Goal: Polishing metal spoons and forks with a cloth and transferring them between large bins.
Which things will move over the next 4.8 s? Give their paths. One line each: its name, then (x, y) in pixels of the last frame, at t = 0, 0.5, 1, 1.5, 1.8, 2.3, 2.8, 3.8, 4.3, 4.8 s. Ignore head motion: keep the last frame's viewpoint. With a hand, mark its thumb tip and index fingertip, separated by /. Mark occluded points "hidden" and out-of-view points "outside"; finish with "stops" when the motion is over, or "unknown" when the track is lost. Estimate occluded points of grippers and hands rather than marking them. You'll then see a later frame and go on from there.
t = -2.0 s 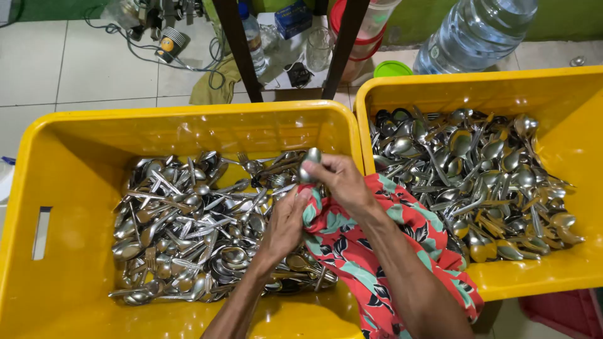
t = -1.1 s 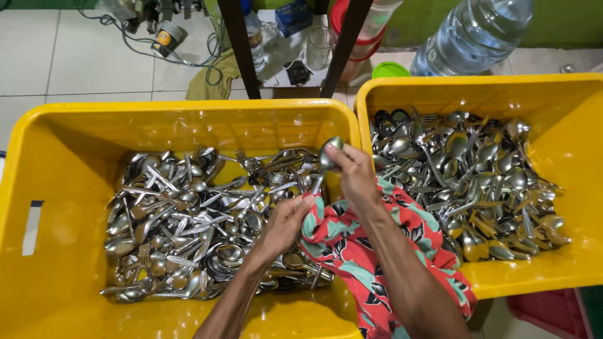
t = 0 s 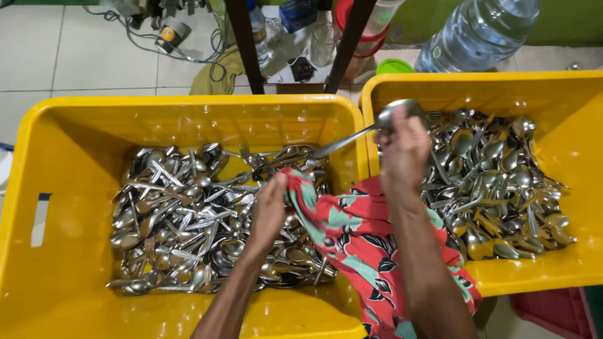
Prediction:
red floral cloth: (372, 245) (394, 237) (394, 235) (391, 227) (373, 250) (387, 233) (399, 238) (366, 248) (375, 236) (376, 254)
metal spoon: (363, 133) (313, 170) (304, 197) (302, 185) (301, 176) (254, 152) (282, 169) hidden hidden hidden
left hand: (282, 177)/(287, 175) (307, 193)/(311, 182) (302, 198)/(306, 207) (294, 184)/(302, 187) (278, 172)/(302, 200) (251, 162)/(263, 180) (275, 182)/(288, 198) (273, 140)/(249, 129) (294, 199)/(310, 181) (285, 191)/(294, 187)
right hand: (399, 104)/(392, 118) (322, 195)/(315, 193) (305, 231)/(297, 230) (323, 263)/(325, 255) (308, 147)/(317, 145) (290, 185)/(280, 174) (289, 156)/(283, 143) (300, 157)/(294, 149) (345, 153)/(343, 129) (350, 204)/(334, 202)

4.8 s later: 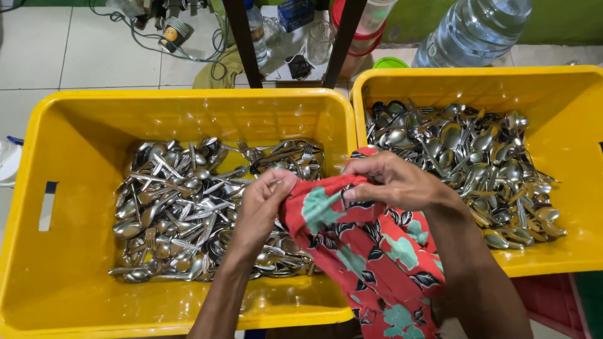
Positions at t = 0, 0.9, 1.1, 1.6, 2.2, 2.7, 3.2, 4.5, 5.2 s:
red floral cloth: (377, 245) (393, 222) (394, 222) (391, 210) (392, 226) (388, 223) (389, 229) (395, 230) (388, 233)
metal spoon: hidden hidden hidden hidden (253, 146) (262, 147) (290, 164) (288, 162) (268, 190)
left hand: (289, 181)/(298, 178) (248, 196)/(246, 190) (233, 165)/(233, 162) (251, 153)/(249, 158) (223, 164)/(222, 159) (260, 177)/(261, 162) (274, 181)/(279, 184) (269, 179)/(280, 179) (238, 197)/(245, 205)
right hand: (352, 195)/(336, 193) (317, 156)/(307, 140) (313, 155)/(311, 142) (306, 146)/(300, 139) (306, 154)/(304, 141) (304, 154)/(300, 141) (289, 156)/(284, 150) (295, 155)/(294, 148) (323, 134)/(328, 130)

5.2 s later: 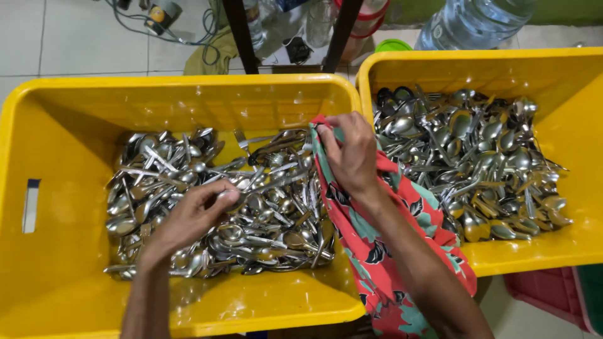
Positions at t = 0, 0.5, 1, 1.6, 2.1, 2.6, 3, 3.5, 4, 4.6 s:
red floral cloth: (391, 231) (367, 238) (377, 226) (376, 229) (378, 229) (375, 236) (375, 234) (368, 236) (382, 233) (385, 224)
metal spoon: (264, 188) (271, 176) (300, 132) (314, 136) (286, 156) (324, 150) (368, 101) (325, 150) (314, 170) hidden
left hand: (233, 197)/(240, 204) (262, 177)/(264, 179) (325, 189)/(325, 188) (296, 178)/(311, 162) (294, 165)/(309, 177) (316, 172)/(332, 178) (304, 177)/(314, 191) (284, 174)/(295, 169) (305, 184)/(309, 179) (296, 177)/(305, 193)
right hand: (320, 127)/(326, 123) (292, 172)/(296, 182) (304, 140)/(306, 153) (316, 143)/(324, 147) (310, 160)/(302, 167) (311, 127)/(318, 148) (364, 66)/(351, 81) (330, 155)/(320, 133) (329, 190)/(326, 177) (335, 203)/(332, 224)

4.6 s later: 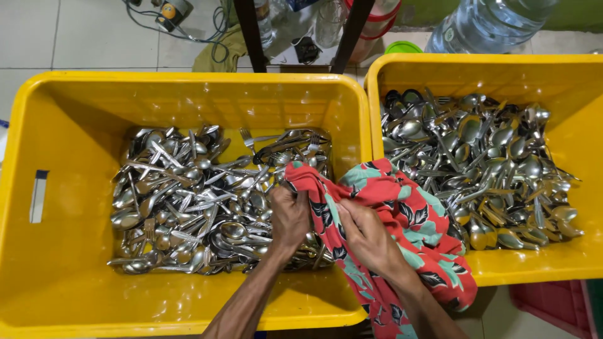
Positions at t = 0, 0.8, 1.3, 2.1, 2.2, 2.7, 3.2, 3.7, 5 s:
red floral cloth: (391, 231) (399, 233) (396, 234) (378, 248) (378, 244) (385, 234) (386, 239) (399, 234) (400, 236)
metal spoon: hidden hidden hidden (303, 203) (309, 198) (275, 160) (285, 179) (283, 141) (267, 146)
left hand: (303, 180)/(311, 196) (324, 191)/(334, 198) (333, 188)/(341, 187) (275, 167)/(289, 186) (271, 159)/(289, 179) (234, 137)/(249, 152) (278, 149)/(280, 176) (243, 139)/(272, 133) (261, 156)/(279, 162)
right hand: (341, 207)/(338, 228) (340, 201)/(340, 217) (340, 208)/(339, 221) (330, 177)/(318, 184) (320, 169)/(306, 154) (333, 156)/(330, 145) (290, 178)/(289, 178) (312, 168)/(304, 179) (322, 153)/(320, 127)

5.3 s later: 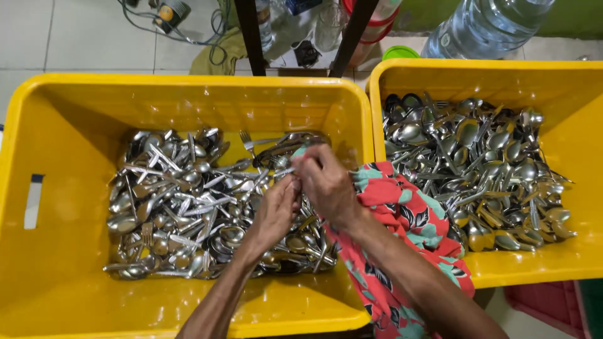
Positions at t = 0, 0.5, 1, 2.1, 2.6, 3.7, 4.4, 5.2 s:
red floral cloth: (400, 235) (398, 233) (392, 235) (394, 226) (394, 221) (397, 225) (400, 232) (403, 226)
metal spoon: (298, 179) (282, 176) (481, 105) hidden hidden hidden hidden hidden
metal spoon: hidden hidden hidden (248, 151) (280, 159) (269, 173) (285, 169) (284, 163)
left hand: (290, 184)/(307, 192) (274, 183)/(282, 186) (339, 125)/(338, 84) (205, 148)/(207, 143) (259, 180)/(262, 172) (251, 179)/(256, 180) (273, 175)/(279, 173) (257, 172)/(264, 175)
right hand: (297, 162)/(302, 167) (308, 150)/(311, 149) (302, 210)/(290, 193) (300, 151)/(305, 139) (304, 150)/(308, 141) (301, 158)/(310, 145) (296, 161)/(297, 160) (329, 136)/(331, 127)

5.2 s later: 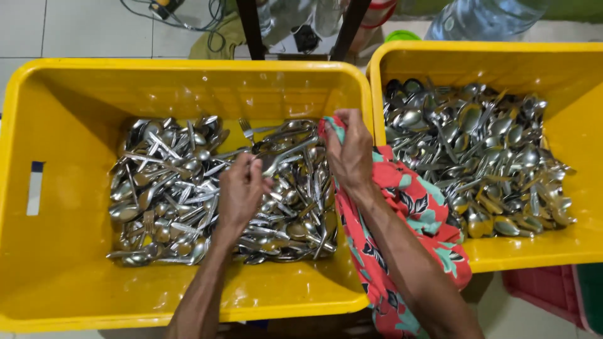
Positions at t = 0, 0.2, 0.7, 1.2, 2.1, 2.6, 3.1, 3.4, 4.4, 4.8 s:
red floral cloth: (405, 217) (401, 217) (389, 223) (393, 222) (394, 219) (402, 218) stops
metal spoon: (285, 153) (290, 168) (288, 182) (315, 142) (257, 164) (287, 167) (289, 167) (289, 163) (290, 167) (290, 171)
left hand: (258, 162)/(265, 165) (258, 165)/(266, 170) (271, 169)/(276, 178) (325, 192)/(326, 202) (242, 148)/(260, 147) (281, 166)/(294, 168) (280, 162)/(295, 171) (277, 160)/(290, 175) (290, 170)/(301, 177) (296, 179)/(298, 188)
right hand: (331, 125)/(333, 116) (329, 123)/(325, 120) (299, 181)/(294, 179) (316, 139)/(312, 137) (285, 180)/(282, 180) (301, 154)/(299, 150) (297, 159)/(297, 161) (304, 162)/(301, 158) (305, 142)/(296, 132) (293, 149)/(291, 151)

